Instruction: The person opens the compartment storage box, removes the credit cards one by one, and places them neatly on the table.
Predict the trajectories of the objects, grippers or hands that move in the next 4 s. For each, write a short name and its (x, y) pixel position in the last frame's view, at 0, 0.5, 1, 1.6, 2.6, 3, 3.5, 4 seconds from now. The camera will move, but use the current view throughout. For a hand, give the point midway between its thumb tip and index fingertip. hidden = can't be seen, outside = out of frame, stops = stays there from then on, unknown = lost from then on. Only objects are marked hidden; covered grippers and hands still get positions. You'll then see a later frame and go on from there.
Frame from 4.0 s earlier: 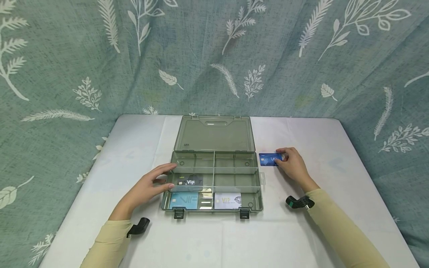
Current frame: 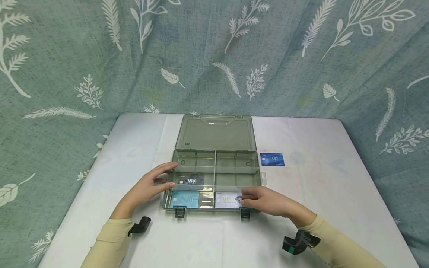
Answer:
right hand: (233, 195) (231, 196) (232, 195) (234, 193) (225, 187) (219, 187) (215, 191) (218, 192)

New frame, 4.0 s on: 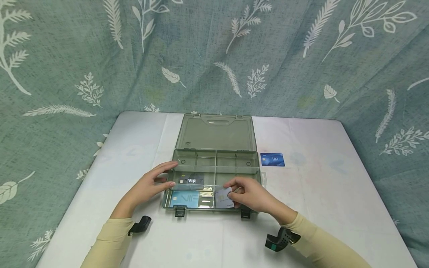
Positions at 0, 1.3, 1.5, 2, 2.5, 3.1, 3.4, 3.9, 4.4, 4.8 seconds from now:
white VIP card: (225, 197) (232, 194) (234, 192) (244, 187) (254, 182) (270, 176) (279, 172) (292, 164) (298, 159) (296, 159)
right hand: (218, 191) (230, 187) (233, 185) (242, 180) (253, 176) (268, 170) (278, 165) (291, 158) (296, 153) (293, 155)

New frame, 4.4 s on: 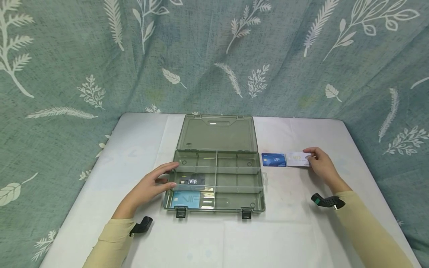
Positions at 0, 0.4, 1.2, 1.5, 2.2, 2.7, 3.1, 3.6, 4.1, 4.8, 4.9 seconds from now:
right hand: (298, 153) (294, 155) (293, 157) (294, 156) (296, 156) (294, 157) (290, 158) (276, 164) (265, 169) (253, 172) (251, 173)

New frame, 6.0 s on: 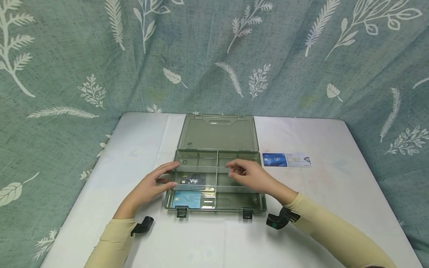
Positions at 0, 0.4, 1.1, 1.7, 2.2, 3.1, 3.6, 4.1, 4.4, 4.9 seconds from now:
black VIP card: (193, 182) (193, 182) (193, 182) (190, 182) (186, 181) (185, 179) (183, 177) stops
right hand: (219, 171) (204, 171) (192, 171) (188, 173) (186, 173) (187, 169) (185, 166) (179, 169) stops

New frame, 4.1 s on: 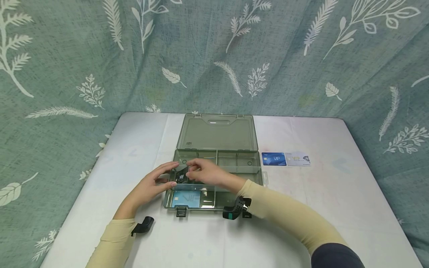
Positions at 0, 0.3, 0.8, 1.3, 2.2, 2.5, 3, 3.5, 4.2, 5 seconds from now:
black VIP card: (181, 176) (181, 176) (182, 176) (183, 176) (194, 175) (200, 175) (208, 175) (219, 174) (240, 174) (258, 174)
right hand: (179, 168) (177, 169) (178, 171) (179, 172) (191, 170) (198, 170) (206, 169) (218, 168) (240, 169) (259, 169)

